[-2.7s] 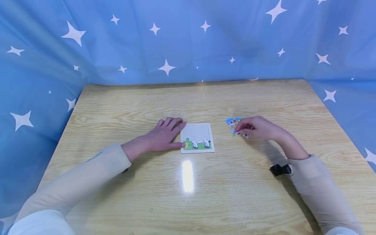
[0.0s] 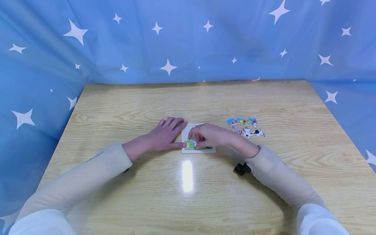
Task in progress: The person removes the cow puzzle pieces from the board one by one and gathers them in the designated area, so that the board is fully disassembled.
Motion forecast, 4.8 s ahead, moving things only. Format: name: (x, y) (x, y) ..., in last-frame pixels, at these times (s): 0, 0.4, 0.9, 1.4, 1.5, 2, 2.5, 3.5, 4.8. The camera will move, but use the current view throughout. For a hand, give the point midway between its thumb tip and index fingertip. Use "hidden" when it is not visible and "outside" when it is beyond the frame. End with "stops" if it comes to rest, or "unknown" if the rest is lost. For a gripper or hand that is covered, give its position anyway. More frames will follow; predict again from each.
green puzzle piece with yellow figure: (189, 145) (189, 145) (189, 145) (190, 144) (189, 144) (190, 145) (191, 146) (210, 143) (239, 145)
right hand: (197, 145) (196, 145) (195, 145) (195, 146) (195, 145) (196, 145) (198, 145) (219, 141) (245, 143)

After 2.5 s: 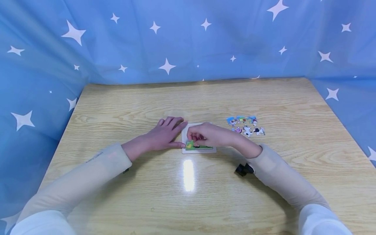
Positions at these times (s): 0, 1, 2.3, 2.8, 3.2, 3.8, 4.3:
green puzzle piece with yellow figure: (190, 145) (210, 142) (239, 144) stops
right hand: (197, 144) (218, 140) (245, 141) (248, 142) (248, 139) (246, 137) (236, 140)

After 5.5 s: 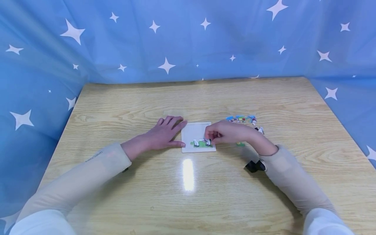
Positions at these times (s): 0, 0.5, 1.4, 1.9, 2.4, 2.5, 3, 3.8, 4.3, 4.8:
puzzle piece with cow's front legs: (197, 144) (197, 144) (197, 144) (197, 144) (198, 145) (198, 145) (199, 144) (206, 141) (215, 141) (222, 140)
right hand: (215, 143) (209, 143) (203, 144) (203, 144) (204, 144) (204, 144) (205, 143) (212, 139) (221, 139) (228, 137)

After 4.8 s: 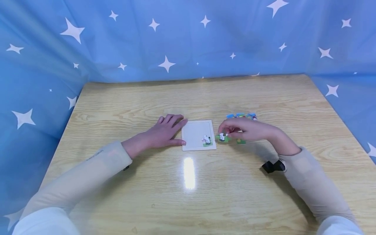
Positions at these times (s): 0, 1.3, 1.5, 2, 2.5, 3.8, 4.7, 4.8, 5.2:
puzzle piece with cow's front legs: (223, 138) (246, 136) (249, 136) (253, 138) (254, 141) stops
right hand: (228, 135) (252, 133) (255, 133) (260, 133) (261, 136) (250, 136) (228, 139) (226, 139) (218, 140)

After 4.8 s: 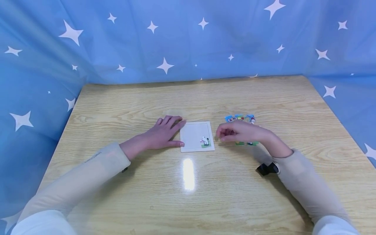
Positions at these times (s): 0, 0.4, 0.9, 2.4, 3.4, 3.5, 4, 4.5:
puzzle piece with cow's hind legs: (205, 142) (205, 142) (205, 142) (206, 142) (214, 141) (216, 141) (226, 140) (238, 139)
right hand: (224, 140) (217, 141) (212, 142) (210, 143) (219, 138) (221, 138) (231, 138) (243, 135)

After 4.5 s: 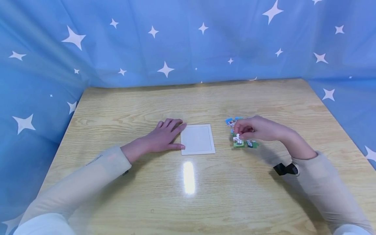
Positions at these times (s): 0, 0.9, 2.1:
puzzle piece with cow's hind legs: (238, 141) (254, 142) hidden
right hand: (243, 137) (258, 138) unknown

